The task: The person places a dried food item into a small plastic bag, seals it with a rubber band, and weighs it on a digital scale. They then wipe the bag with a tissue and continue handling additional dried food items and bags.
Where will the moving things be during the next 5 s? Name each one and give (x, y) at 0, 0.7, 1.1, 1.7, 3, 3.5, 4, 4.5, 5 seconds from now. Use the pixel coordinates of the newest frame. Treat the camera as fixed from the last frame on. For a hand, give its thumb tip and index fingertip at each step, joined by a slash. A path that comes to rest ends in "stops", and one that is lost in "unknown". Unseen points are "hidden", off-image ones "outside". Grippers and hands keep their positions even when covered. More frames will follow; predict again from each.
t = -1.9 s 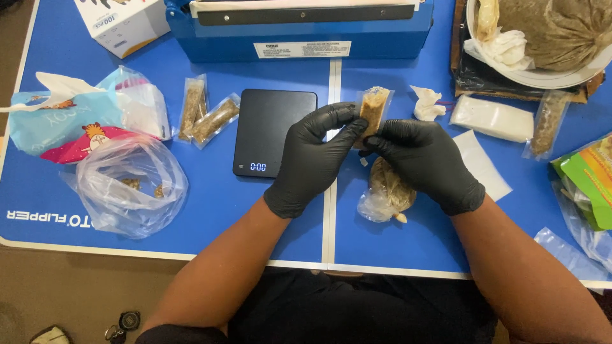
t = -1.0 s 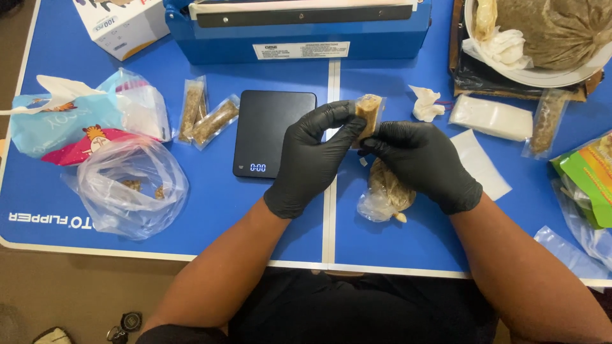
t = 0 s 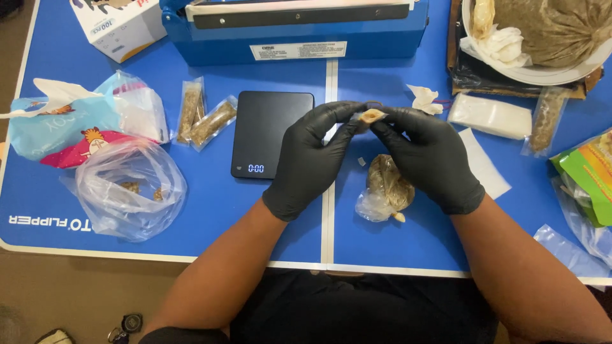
small clear sachet of brown dried food: (370, 118) (367, 120) (365, 120) (366, 119) (372, 104) (370, 102) (372, 101) (368, 110) (367, 121)
left hand: (360, 114)/(367, 104) (350, 113)/(356, 111) (351, 118)/(357, 116) (353, 119)/(358, 120) (358, 122)/(364, 119) (361, 124)/(365, 120) (360, 122)/(365, 115) stops
right hand: (373, 117)/(372, 106) (379, 111)/(379, 107) (378, 116)/(379, 116) (374, 110)/(374, 110) (365, 131)/(367, 127) (367, 129)/(368, 127) (367, 127)/(370, 127) (367, 130)/(368, 125) (362, 133)/(367, 124)

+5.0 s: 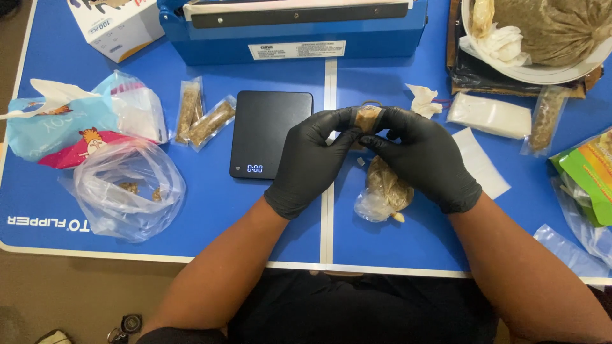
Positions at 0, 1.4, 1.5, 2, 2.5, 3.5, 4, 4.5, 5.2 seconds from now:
right hand: (361, 134)/(366, 125) (362, 130)/(369, 126) (373, 121)/(373, 122) (373, 115)/(374, 109) (378, 114)/(382, 111) (374, 116)/(379, 104) (377, 114)/(381, 105) stops

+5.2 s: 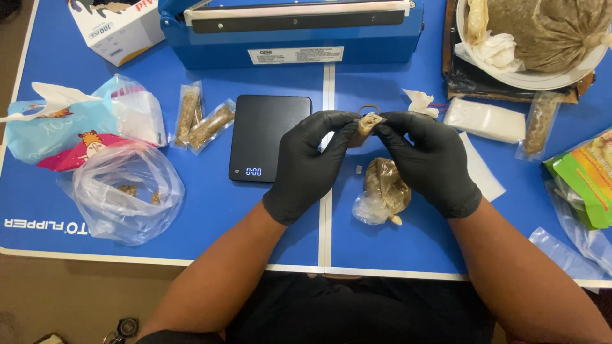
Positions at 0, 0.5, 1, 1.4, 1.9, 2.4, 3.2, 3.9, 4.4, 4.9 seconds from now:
small clear sachet of brown dried food: (364, 129) (365, 130) (364, 127) (364, 129) (361, 133) (361, 136) (357, 142) stops
right hand: (379, 121)/(377, 115) (379, 123)/(377, 119) (374, 121)/(374, 110) (375, 118)/(376, 108) (378, 118)/(376, 118) (377, 117)/(375, 122) (375, 117)/(371, 122) (371, 129)/(368, 133) stops

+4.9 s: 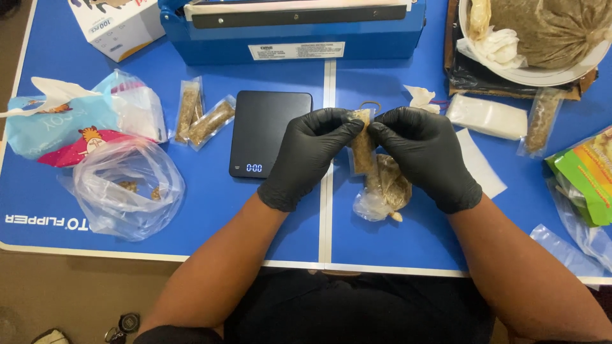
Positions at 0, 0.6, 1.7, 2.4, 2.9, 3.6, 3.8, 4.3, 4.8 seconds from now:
small clear sachet of brown dried food: (361, 142) (360, 138) (362, 137) (361, 138) (367, 123) (332, 90) (327, 89) (341, 97) (355, 113)
left hand: (366, 119)/(364, 116) (365, 115)/(363, 112) (360, 115)/(362, 114) (360, 113)/(360, 112) (380, 138)/(380, 124) (343, 109)/(347, 104) (338, 107)/(342, 100) (348, 117)/(352, 114) (368, 127)/(365, 119)
right hand: (374, 122)/(370, 126) (373, 121)/(368, 121) (375, 118)/(372, 115) (377, 117)/(376, 117) (383, 106)/(387, 102) (446, 76)/(434, 63) (470, 63)/(459, 76) (410, 117)/(445, 102) (403, 112)/(418, 107)

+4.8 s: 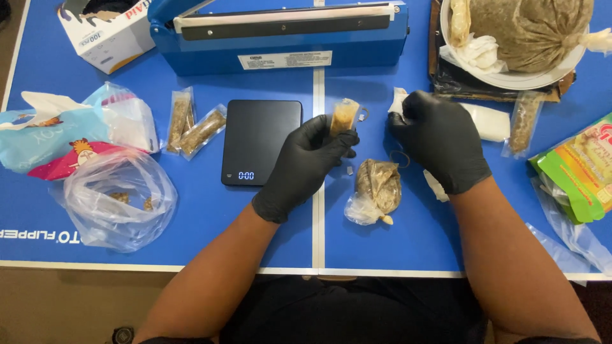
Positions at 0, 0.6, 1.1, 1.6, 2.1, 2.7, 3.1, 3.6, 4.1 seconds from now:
small clear sachet of brown dried food: (343, 119) (357, 128) (355, 128) (353, 125) (351, 127) (350, 133) (350, 138) (360, 136) (361, 142)
crumpled white tissue: (398, 105) (373, 105) (375, 104) (372, 106) (368, 108) (368, 114) (364, 116) (370, 123) (368, 127)
left hand: (355, 133)/(353, 125) (366, 139)/(369, 138) (364, 137)/(366, 130) (362, 136)/(361, 126) (361, 135)/(361, 122) (355, 136)/(353, 129) (359, 138)/(355, 133) (351, 141)/(359, 140) (356, 139)/(357, 140)
right hand: (391, 118)/(405, 112) (375, 114)/(381, 101) (386, 102)/(387, 83) (385, 107)/(386, 88) (373, 117)/(379, 107) (374, 117)/(376, 105) (368, 133)/(372, 110) (368, 136)/(371, 123) (360, 132)/(365, 132)

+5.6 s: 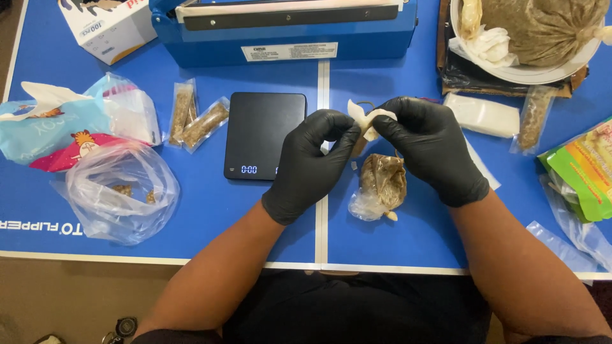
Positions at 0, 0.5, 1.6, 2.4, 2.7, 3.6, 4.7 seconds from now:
small clear sachet of brown dried food: (361, 140) (354, 122) (365, 130) (361, 130) (360, 130) (359, 129) (359, 137)
crumpled white tissue: (370, 118) (396, 97) stops
left hand: (355, 126)/(357, 128) (342, 121)/(344, 117) (356, 124)/(358, 123) (364, 126)/(360, 120) (362, 127)/(358, 123) (360, 124)/(355, 117) (358, 124)/(354, 120)
right hand: (367, 110)/(363, 109) (411, 94)/(417, 63) (361, 122)/(363, 117) stops

